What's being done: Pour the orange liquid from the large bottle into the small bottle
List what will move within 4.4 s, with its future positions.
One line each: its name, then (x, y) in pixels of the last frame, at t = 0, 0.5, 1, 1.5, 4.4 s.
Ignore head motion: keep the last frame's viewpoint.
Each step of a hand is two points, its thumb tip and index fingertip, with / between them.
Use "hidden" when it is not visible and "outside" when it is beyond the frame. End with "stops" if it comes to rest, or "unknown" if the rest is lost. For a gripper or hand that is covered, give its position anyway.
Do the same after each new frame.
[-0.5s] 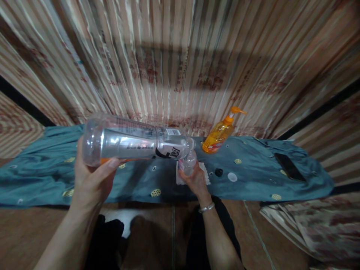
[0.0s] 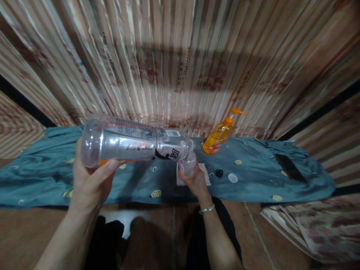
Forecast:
left hand: (123, 159)/(104, 134) (122, 159)/(104, 134) (123, 158)/(101, 134) (122, 158)/(109, 141) (126, 160)/(104, 132)

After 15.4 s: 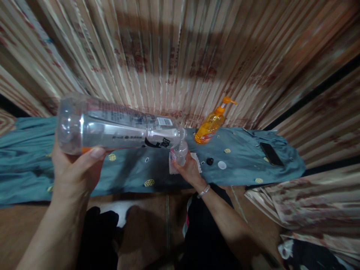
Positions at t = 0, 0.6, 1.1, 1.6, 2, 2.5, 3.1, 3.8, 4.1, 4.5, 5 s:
left hand: (112, 148)/(57, 102) (112, 151)/(75, 113) (112, 148)/(89, 120) (113, 150)/(89, 126) (113, 151)/(87, 125) (114, 153)/(82, 124) (113, 155)/(81, 121) (112, 158)/(75, 116) (112, 156)/(78, 112) (113, 160)/(74, 115) (113, 158)/(76, 114)

